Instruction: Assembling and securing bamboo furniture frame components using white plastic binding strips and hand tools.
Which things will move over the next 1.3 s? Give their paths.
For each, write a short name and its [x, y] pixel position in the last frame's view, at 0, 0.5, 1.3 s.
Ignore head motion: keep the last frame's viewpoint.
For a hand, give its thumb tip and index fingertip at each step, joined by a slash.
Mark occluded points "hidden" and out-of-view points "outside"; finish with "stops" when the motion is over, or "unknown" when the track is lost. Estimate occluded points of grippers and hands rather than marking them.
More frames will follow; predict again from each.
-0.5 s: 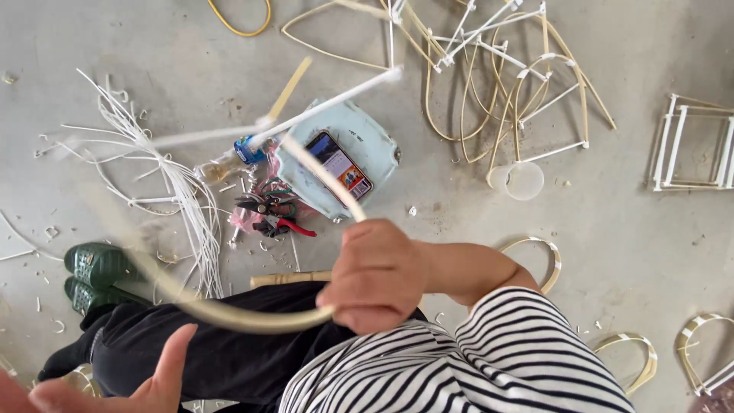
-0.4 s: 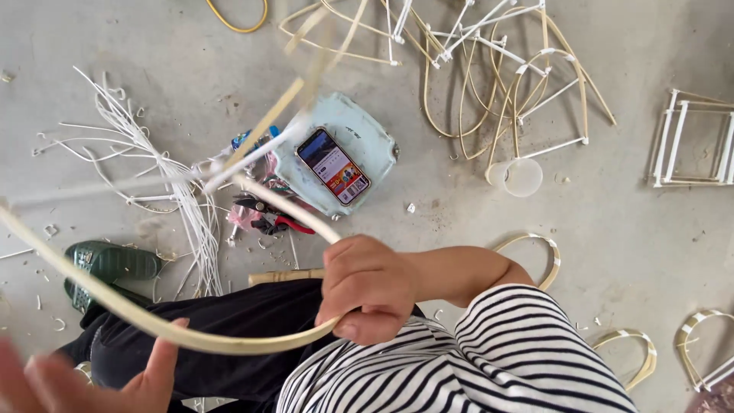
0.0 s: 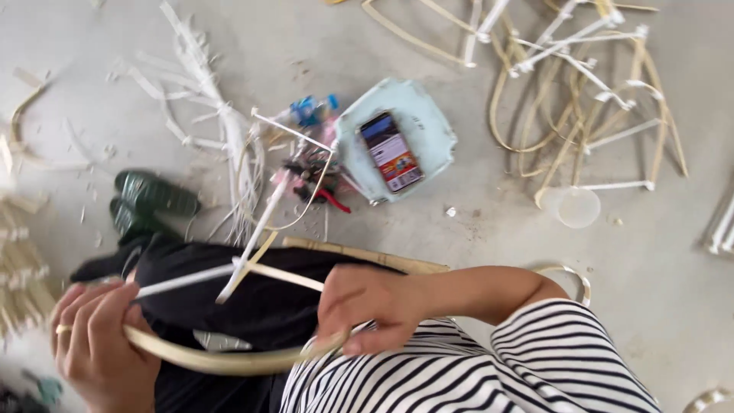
bent bamboo frame with white rods: [235, 281] [136, 283] [110, 237]
left hand: [132, 309]/[122, 300] [61, 375]/[87, 358] [69, 283]/[100, 269]
right hand: [348, 338]/[326, 330] [318, 224]/[298, 197] [268, 147]/[276, 157]

